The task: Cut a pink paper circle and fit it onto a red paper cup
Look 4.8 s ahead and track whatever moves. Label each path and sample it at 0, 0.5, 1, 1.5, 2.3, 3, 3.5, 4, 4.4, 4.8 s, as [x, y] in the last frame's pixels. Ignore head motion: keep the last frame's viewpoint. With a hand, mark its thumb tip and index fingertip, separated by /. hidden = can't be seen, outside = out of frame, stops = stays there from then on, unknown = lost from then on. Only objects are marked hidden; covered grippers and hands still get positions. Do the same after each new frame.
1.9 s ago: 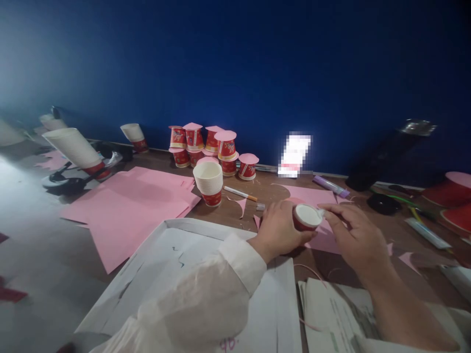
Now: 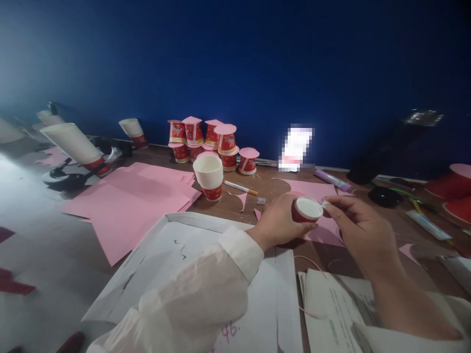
left hand: [317, 226]/[310, 201] [316, 226]/[312, 201] [317, 225]/[311, 201] [308, 224]/[309, 202] [315, 226]/[301, 199] [314, 225]/[309, 203] [315, 226]/[310, 205] [314, 236]/[309, 204] [321, 228]/[310, 203] [320, 228]/[310, 206]

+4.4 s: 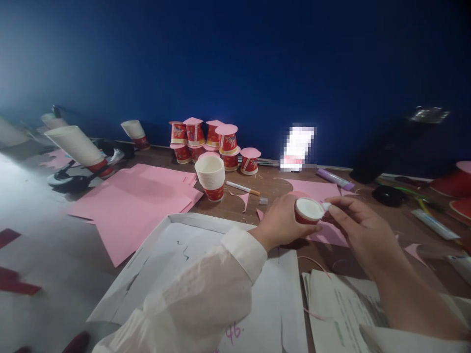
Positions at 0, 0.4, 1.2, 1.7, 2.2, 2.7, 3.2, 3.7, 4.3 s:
left hand: [325, 228]/[313, 203] [324, 228]/[314, 207] [319, 229]/[303, 196] [320, 226]/[312, 203] stops
right hand: [326, 204]/[324, 202] [326, 208]/[324, 205] [330, 204]/[327, 199] [322, 208]/[319, 201] [326, 208]/[324, 205] [324, 209]/[326, 206] [337, 202]/[332, 200] [327, 203]/[321, 199] [327, 204]/[325, 202]

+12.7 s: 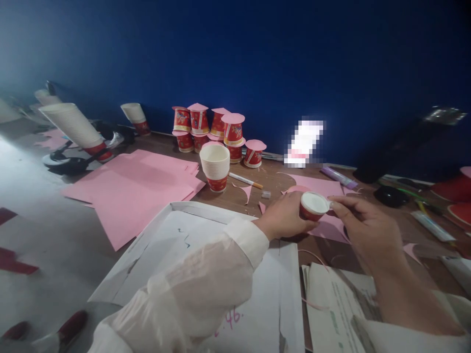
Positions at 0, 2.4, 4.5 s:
small white glue stick: [330, 204] [357, 197] [330, 203]
left hand: [319, 225]/[319, 204] [320, 221]/[316, 194] [316, 221]/[319, 198]
right hand: [331, 202]/[329, 201] [366, 195]/[350, 194] [333, 203]/[326, 200]

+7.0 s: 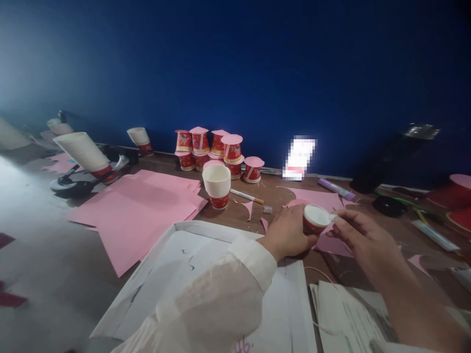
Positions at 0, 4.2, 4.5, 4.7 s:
red paper cup with white base: [316, 221] [279, 196] [296, 210] [309, 220]
left hand: [317, 236]/[321, 214] [291, 204]/[274, 183] unknown
right hand: [332, 216]/[332, 216] [389, 218]/[385, 224] [375, 222]/[375, 227] [370, 225]/[373, 228]

